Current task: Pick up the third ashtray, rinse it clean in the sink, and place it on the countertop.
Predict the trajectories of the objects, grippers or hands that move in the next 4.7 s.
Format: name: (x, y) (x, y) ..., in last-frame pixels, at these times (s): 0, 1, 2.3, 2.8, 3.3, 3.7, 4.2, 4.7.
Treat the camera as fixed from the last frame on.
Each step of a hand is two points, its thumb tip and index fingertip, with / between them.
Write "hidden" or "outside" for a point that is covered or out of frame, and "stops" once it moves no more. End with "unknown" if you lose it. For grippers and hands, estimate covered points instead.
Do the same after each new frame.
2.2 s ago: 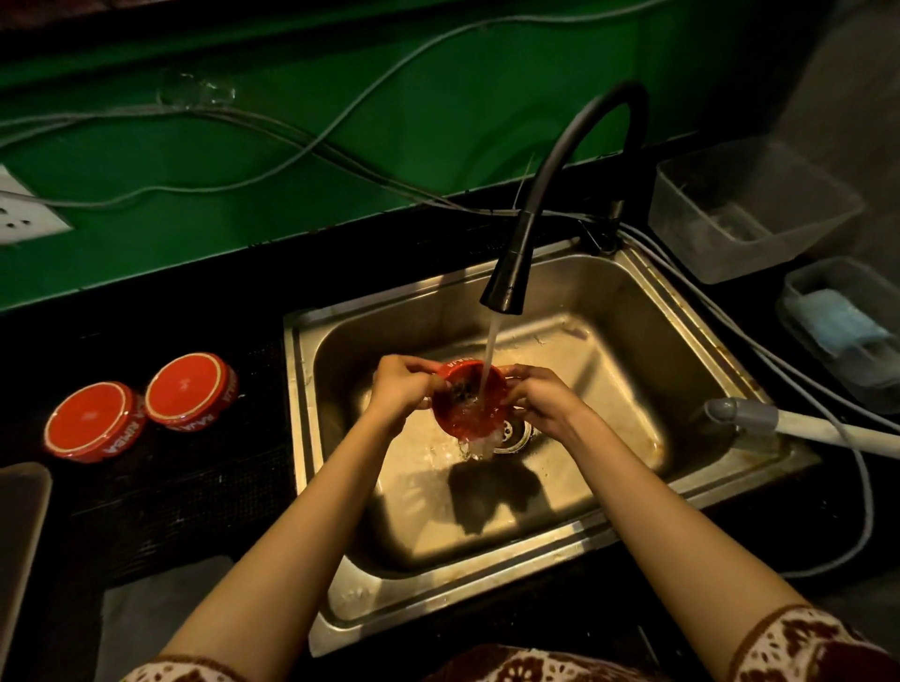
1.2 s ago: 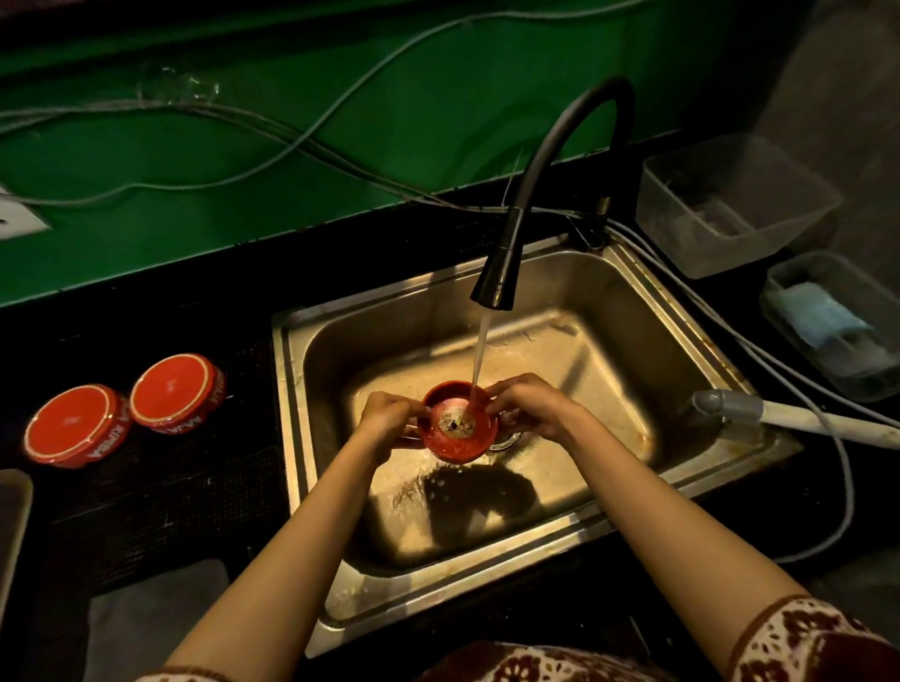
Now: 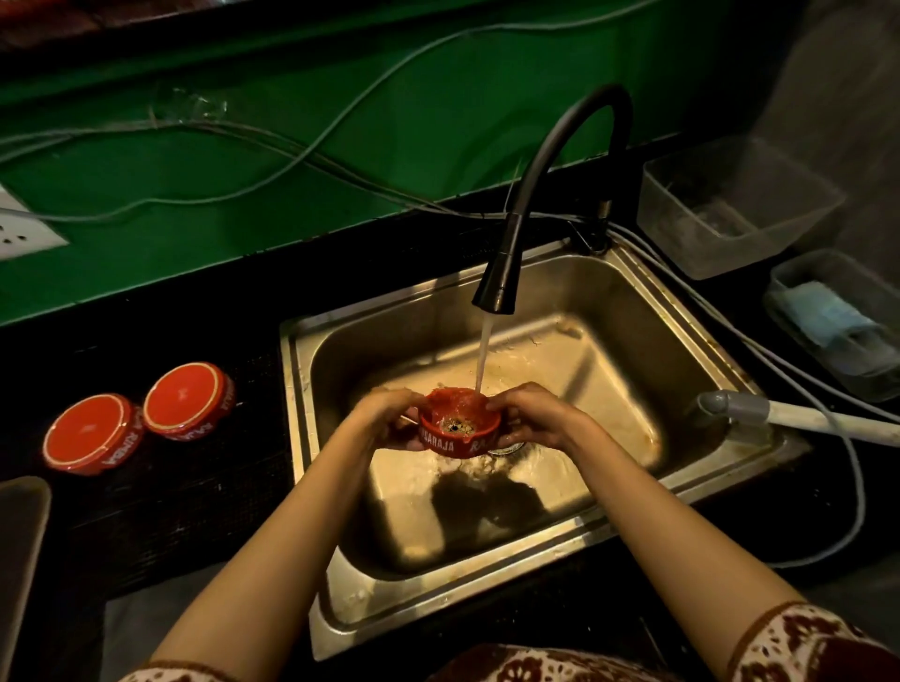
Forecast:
red ceramic ashtray: (458, 422) (463, 393) (468, 393) (483, 408) (415, 413) (257, 450) (136, 499) (115, 494)
left hand: (430, 415)/(426, 417) (435, 417)/(434, 390) (450, 392)/(440, 373) (464, 433)/(456, 401) (392, 425)/(381, 406) (220, 468)/(217, 450) (85, 521)/(74, 522) (66, 518)/(27, 506)
right hand: (486, 410)/(484, 413) (495, 409)/(484, 373) (485, 386)/(479, 386) (504, 398)/(495, 374) (435, 407)/(430, 395) (278, 436)/(285, 431) (160, 473)/(163, 470) (144, 485)/(149, 466)

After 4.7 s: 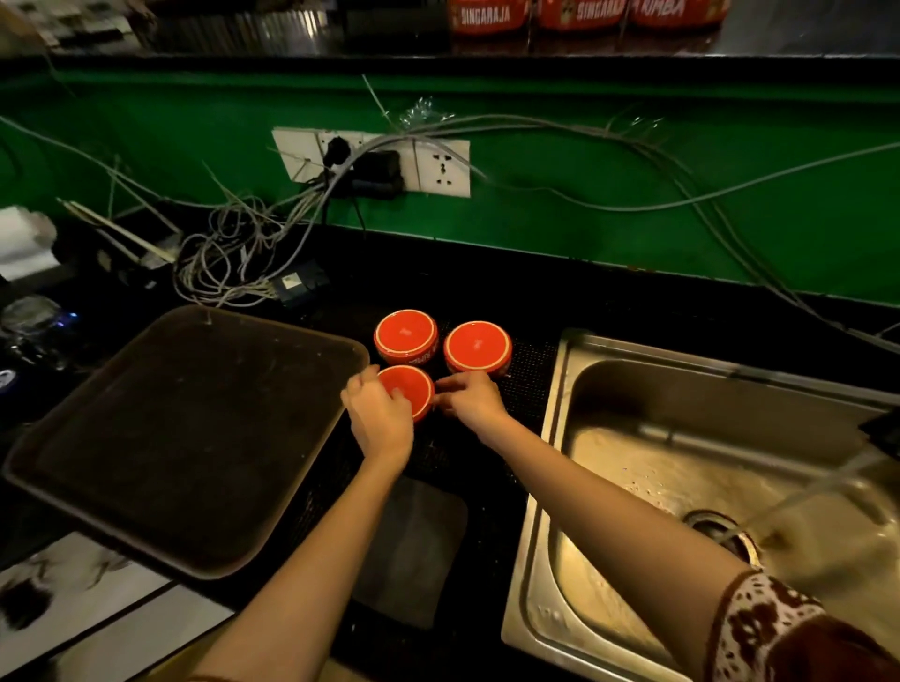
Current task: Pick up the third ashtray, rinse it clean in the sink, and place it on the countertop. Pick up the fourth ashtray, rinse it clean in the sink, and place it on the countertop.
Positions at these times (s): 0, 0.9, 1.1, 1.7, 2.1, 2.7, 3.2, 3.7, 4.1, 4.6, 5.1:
red ceramic ashtray: (678, 11) (678, 11) outside outside outside (665, 395) (704, 513) (733, 530) (764, 519) (707, 514) (735, 528)
left hand: (386, 390)/(369, 367) (663, 10)/outside (683, 10)/outside (710, 14)/outside (761, 44)/outside (705, 468)/(672, 363) (692, 510)/(699, 476) (702, 533)/(717, 526) (744, 523)/(748, 490) (698, 481)/(699, 472) (708, 533)/(725, 525)
right hand: (431, 398)/(435, 385) outside outside outside outside (711, 434)/(712, 410) (753, 534)/(763, 519) (797, 549)/(792, 511) (828, 557)/(813, 507) (762, 550)/(755, 533) (801, 536)/(793, 512)

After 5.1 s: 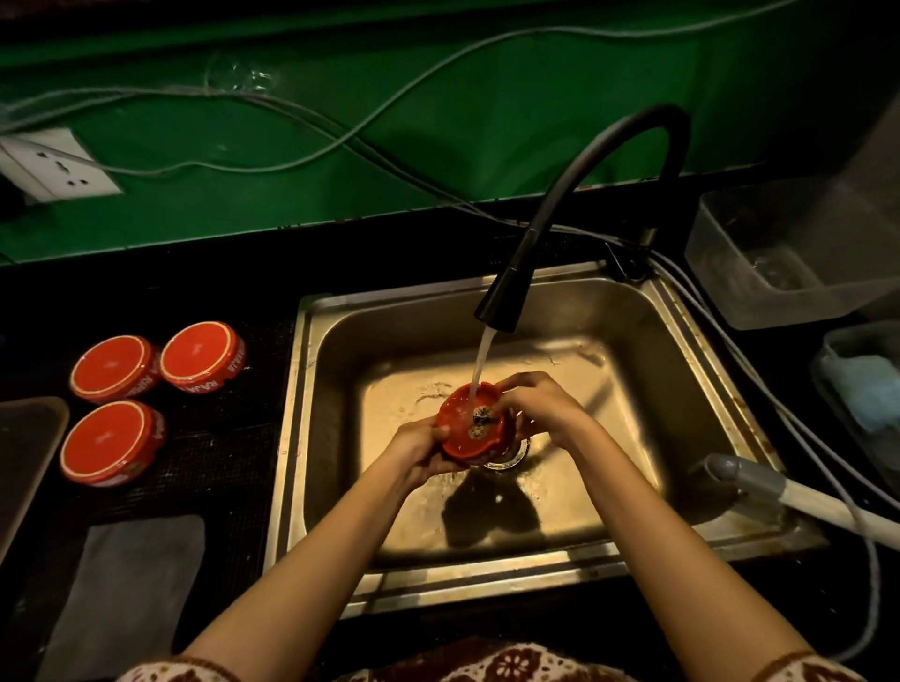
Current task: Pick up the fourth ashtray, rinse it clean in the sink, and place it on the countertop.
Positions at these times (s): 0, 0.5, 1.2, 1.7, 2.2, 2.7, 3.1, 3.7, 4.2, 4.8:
red ceramic ashtray: (474, 422) (479, 406) (452, 412) (478, 425) (484, 422) (436, 409) (439, 391) (501, 406) (467, 411) (462, 407)
left hand: (445, 437)/(458, 424) (454, 406)/(449, 410) (421, 432)/(425, 431) (448, 426)/(448, 437) (458, 408)/(445, 417) (401, 414)/(407, 398) (410, 415)/(413, 376) (475, 418)/(480, 382) (444, 421)/(452, 418) (444, 418)/(449, 387)
right hand: (496, 410)/(493, 392) (516, 415)/(503, 392) (473, 406)/(472, 381) (504, 420)/(503, 411) (507, 431)/(503, 422) (467, 419)/(465, 388) (477, 415)/(465, 377) (535, 433)/(527, 390) (494, 408)/(476, 372) (489, 402)/(484, 395)

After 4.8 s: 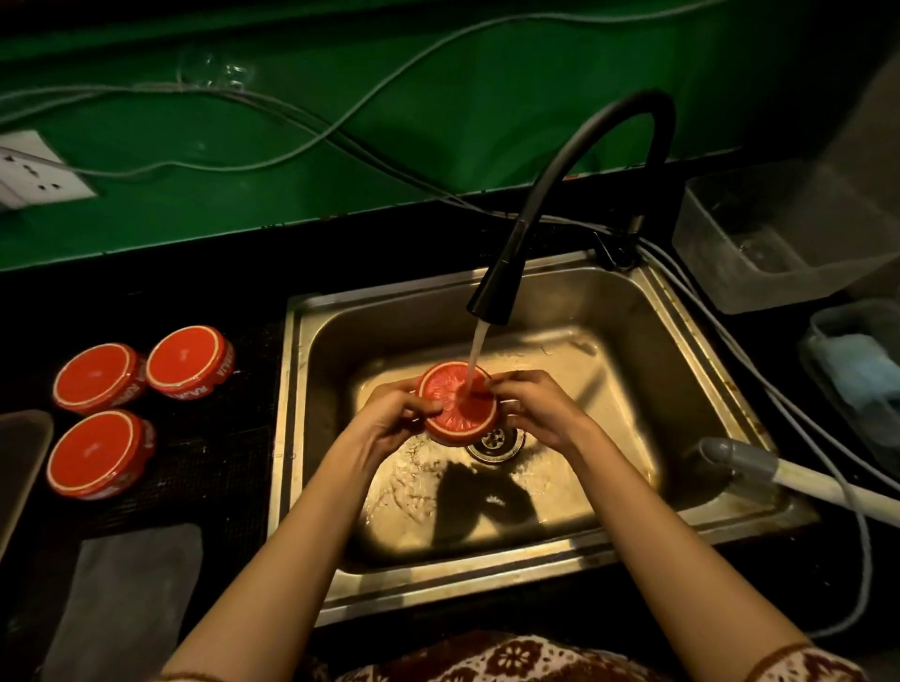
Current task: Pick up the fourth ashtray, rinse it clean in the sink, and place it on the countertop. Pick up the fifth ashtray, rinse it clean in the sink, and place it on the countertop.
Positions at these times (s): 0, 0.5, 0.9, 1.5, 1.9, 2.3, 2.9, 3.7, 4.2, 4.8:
red ceramic ashtray: (458, 402) (447, 414) (483, 416) (355, 422) (218, 434) (190, 432) stops
red ceramic ashtray: hidden hidden hidden hidden hidden hidden outside outside outside (155, 151)
left hand: (440, 414)/(443, 383) (430, 421)/(422, 400) (464, 424)/(451, 406) (334, 419)/(322, 411) (199, 446)/(186, 440) (172, 452)/(162, 446) (67, 245)/(57, 215) outside outside (190, 241)/(128, 115)
right hand: (485, 396)/(480, 389) (469, 410)/(473, 397) (506, 413)/(504, 397) (378, 421)/(378, 415) (237, 418)/(244, 414) (210, 406)/(227, 400) (95, 226)/(73, 214) outside outside (255, 173)/(242, 156)

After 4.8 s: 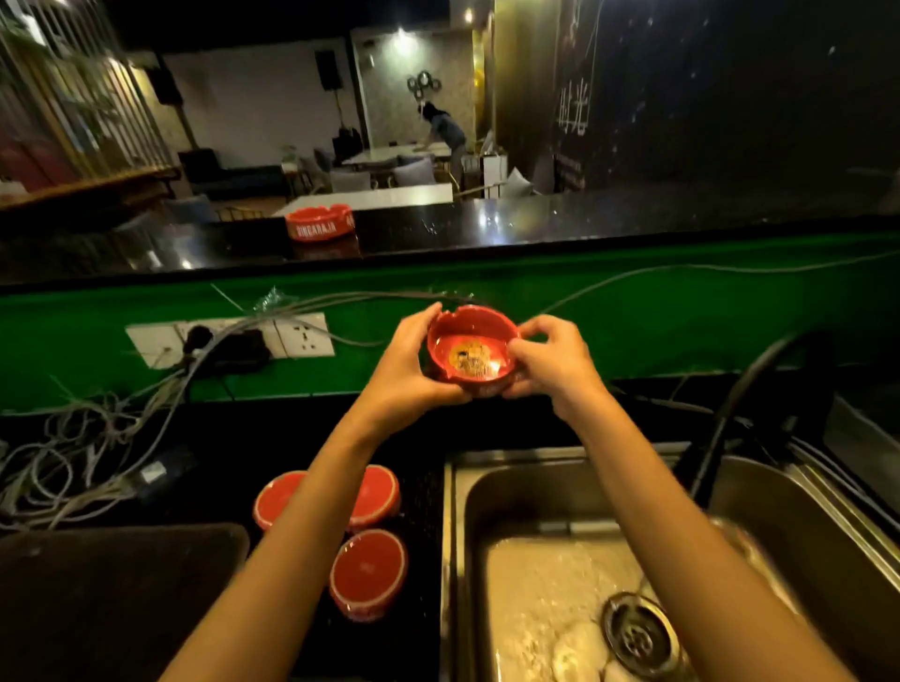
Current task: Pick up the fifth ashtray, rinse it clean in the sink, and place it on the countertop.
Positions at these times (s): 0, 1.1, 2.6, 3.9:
red ceramic ashtray: (474, 349) (667, 619) (669, 602) (638, 614)
left hand: (477, 409)/(446, 323) (620, 625)/(623, 594) (619, 620)/(624, 587) (588, 619)/(596, 597)
right hand: (515, 364)/(514, 353) (691, 614)/(687, 595) (700, 608)/(675, 570) (659, 597)/(663, 604)

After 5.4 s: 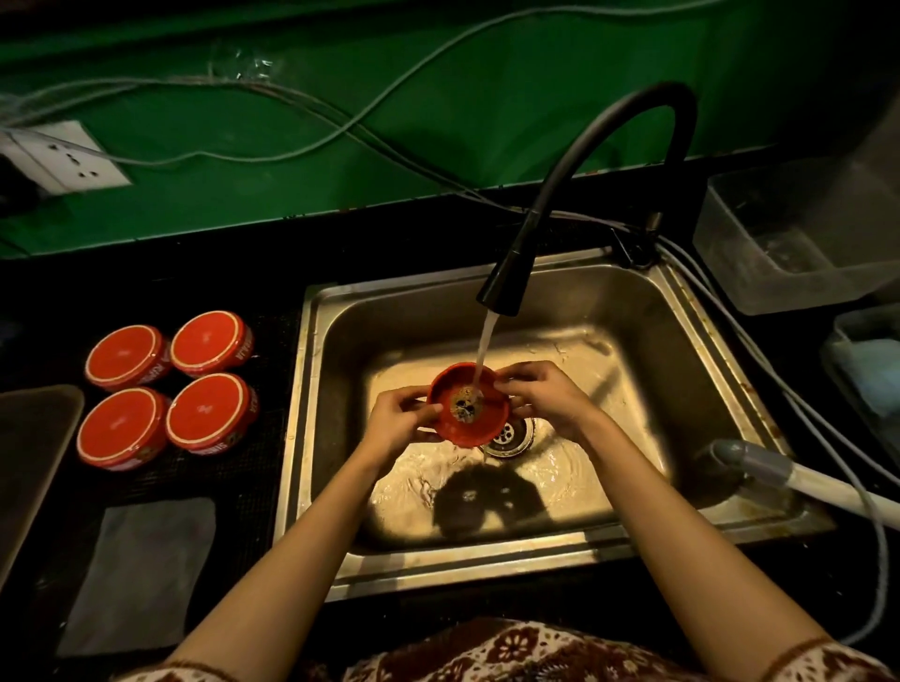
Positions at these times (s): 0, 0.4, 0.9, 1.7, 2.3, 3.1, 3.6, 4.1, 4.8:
red ceramic ashtray: (468, 404) (506, 398) (462, 408) (484, 383) (453, 404) (346, 370) (251, 297) (266, 296) (256, 318)
red ceramic ashtray: (210, 343) (210, 343) (210, 343) (210, 343) (210, 343) (210, 343) (210, 343) (200, 326) (179, 314)
left hand: (442, 410)/(439, 393) (485, 376)/(485, 378) (431, 377)/(434, 391) (465, 397)/(466, 381) (433, 415)/(435, 376) (319, 376)/(312, 366) (224, 325)/(215, 290) (234, 347)/(202, 292) (211, 337)/(190, 284)
right hand: (497, 388)/(494, 382) (538, 400)/(530, 401) (491, 410)/(491, 394) (522, 396)/(508, 361) (476, 401)/(479, 383) (369, 366)/(373, 367) (274, 293)/(277, 296) (278, 290)/(295, 298) (276, 307)/(289, 298)

